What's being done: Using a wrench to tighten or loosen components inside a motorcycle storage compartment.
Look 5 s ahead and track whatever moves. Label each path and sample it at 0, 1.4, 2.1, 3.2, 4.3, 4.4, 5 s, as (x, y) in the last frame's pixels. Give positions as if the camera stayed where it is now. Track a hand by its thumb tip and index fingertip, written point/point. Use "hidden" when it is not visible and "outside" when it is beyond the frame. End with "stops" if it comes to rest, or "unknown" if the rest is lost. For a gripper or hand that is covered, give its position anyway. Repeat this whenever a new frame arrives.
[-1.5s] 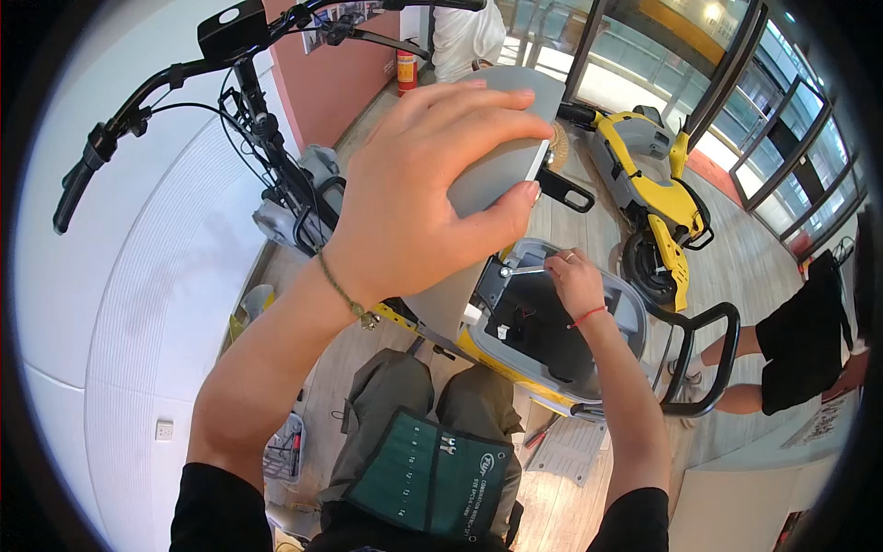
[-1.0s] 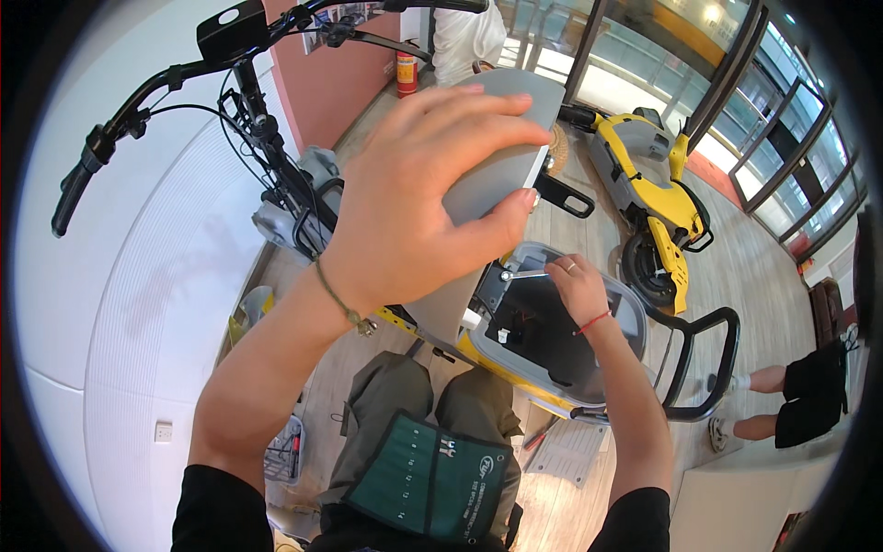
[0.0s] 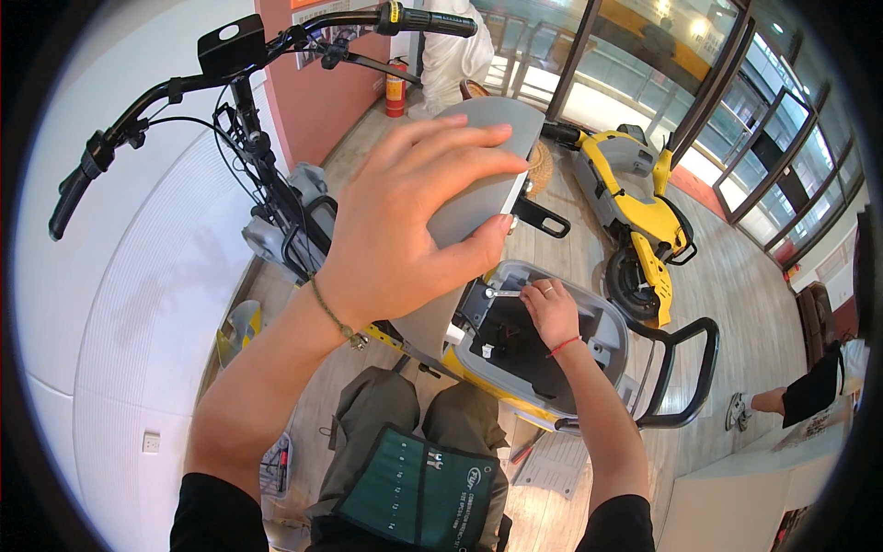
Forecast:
silver combination wrench: (512, 294) (497, 315) (492, 309) (504, 312) (517, 302) stops
gray hinged scooter seat: (462, 229) (445, 236) (449, 236) (438, 234) (444, 242) (441, 242) hidden
right hand: (525, 298)/(527, 291) (492, 334)/(497, 312) (480, 339)/(493, 309) (511, 340)/(506, 310) (542, 310)/(538, 301) stops

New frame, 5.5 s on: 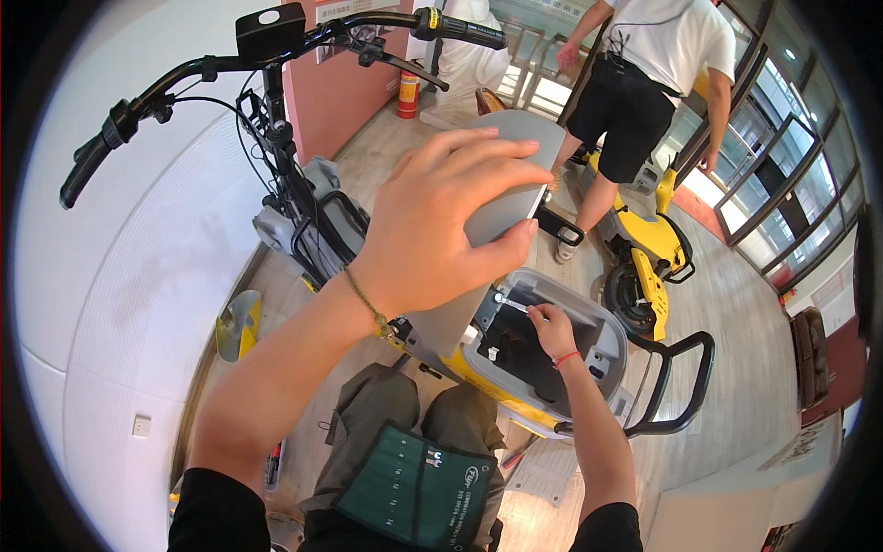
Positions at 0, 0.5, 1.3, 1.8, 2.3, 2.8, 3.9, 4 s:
silver combination wrench: (520, 306) (522, 295) (500, 318) (498, 317) (501, 318) (510, 311) (526, 307) (525, 313)
right hand: (526, 308)/(529, 311) (532, 300)/(533, 306) (504, 332)/(498, 333) (497, 332)/(490, 337) (501, 332)/(497, 329) (520, 323)/(523, 323) (533, 316)/(536, 312) (530, 321)/(534, 317)

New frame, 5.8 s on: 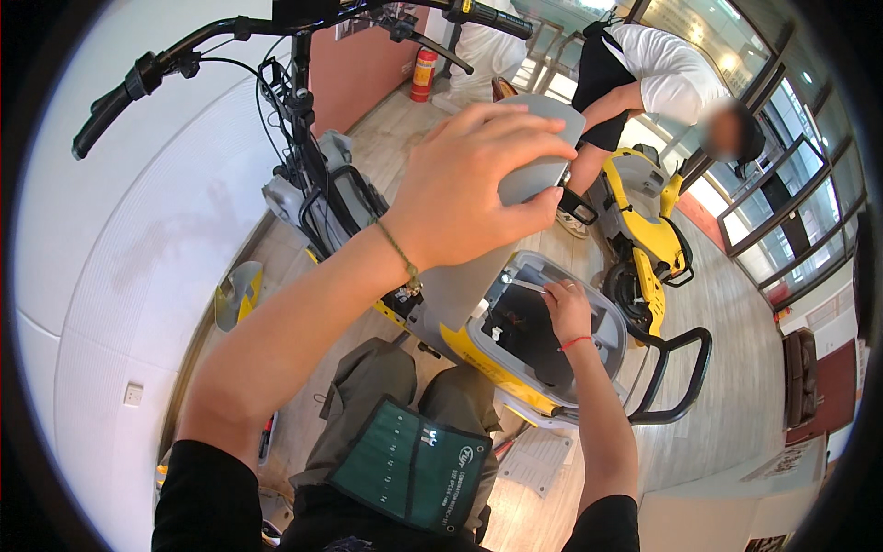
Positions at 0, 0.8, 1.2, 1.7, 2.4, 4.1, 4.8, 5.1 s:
silver combination wrench: (531, 287) (527, 294) (514, 301) (514, 301) (516, 300) (517, 302) (535, 287) (546, 282)
right hand: (545, 296)/(547, 288) (537, 313)/(537, 300) (513, 327)/(516, 308) (514, 337)/(514, 306) (524, 329)/(523, 303) (524, 341)/(525, 314) (555, 298)/(559, 288) (566, 297)/(568, 288)

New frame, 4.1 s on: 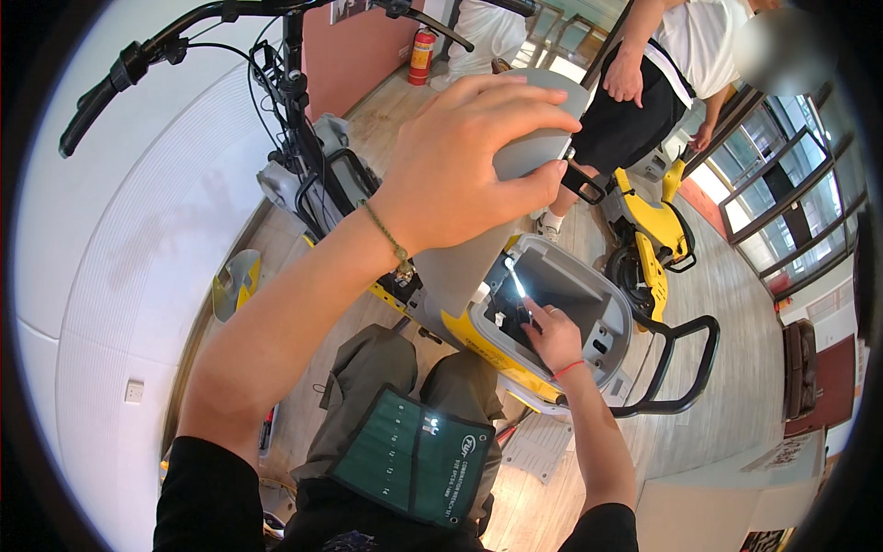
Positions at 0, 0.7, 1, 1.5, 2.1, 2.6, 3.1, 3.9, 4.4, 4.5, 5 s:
silver combination wrench: (520, 286) (538, 270) (549, 265) (527, 286) (519, 291) (520, 294) (533, 283) (527, 268) (525, 269) (535, 264) (528, 277)
gray hinged scooter seat: hidden (495, 192) (494, 192) (495, 192) (495, 192) (495, 192) (500, 192) (528, 196) stops
right hand: (527, 326)/(528, 298) (559, 282)/(563, 272) (570, 281)/(572, 271) (540, 317)/(541, 299) (526, 334)/(524, 309) (517, 335)/(520, 317) (542, 304)/(539, 299) (558, 264)/(551, 262) (563, 261)/(552, 261) (567, 262)/(557, 263) (551, 289)/(545, 284)

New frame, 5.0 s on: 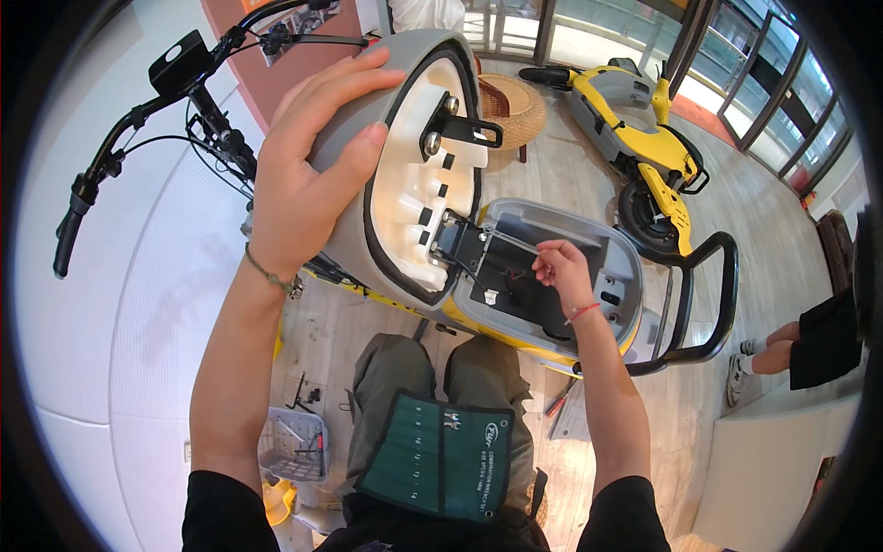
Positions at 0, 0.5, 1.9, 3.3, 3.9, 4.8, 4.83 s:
silver combination wrench: (516, 243) (513, 246) (503, 266) stops
right hand: (543, 248)/(537, 245) (540, 257)/(527, 249) (520, 275)/(513, 280) (509, 281)/(504, 285) (501, 283)/(497, 289) (502, 283)/(502, 295) (503, 284)/(503, 295)

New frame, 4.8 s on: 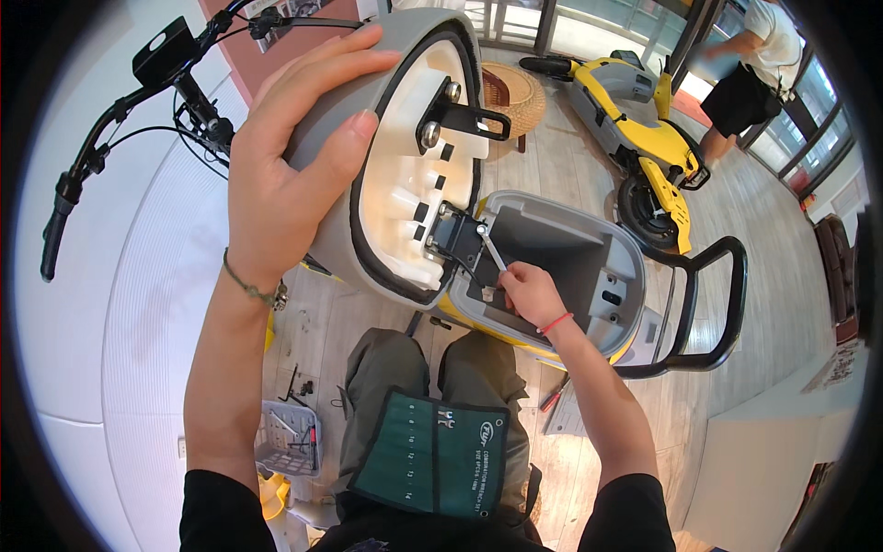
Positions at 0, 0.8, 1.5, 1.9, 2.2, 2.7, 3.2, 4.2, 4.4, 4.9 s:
silver combination wrench: (495, 255) (514, 227) (525, 219) (542, 176) (553, 195) (582, 246) (527, 365) (474, 384) (527, 356) (514, 254)
gray hinged scooter seat: (389, 159) (401, 157) (407, 157) (410, 157) (409, 153) (402, 157) (395, 154) stops
left hand: (365, 123)/(383, 63) (388, 116)/(402, 56) (383, 117)/(392, 57) (376, 108)/(370, 61) (366, 113)/(360, 73) (361, 110)/(359, 63) (358, 229)/(335, 166) (447, 358)/(466, 360) (443, 363)/(456, 354) (418, 418)/(414, 390)
right hand: (502, 275)/(501, 286) (530, 224)/(538, 223) (540, 212)/(552, 214) (521, 181)/(534, 174) (510, 170)/(516, 168) (602, 205)/(590, 212) (522, 329)/(505, 318) (484, 413)/(467, 394) (526, 364)/(519, 352) (526, 274)/(530, 266)

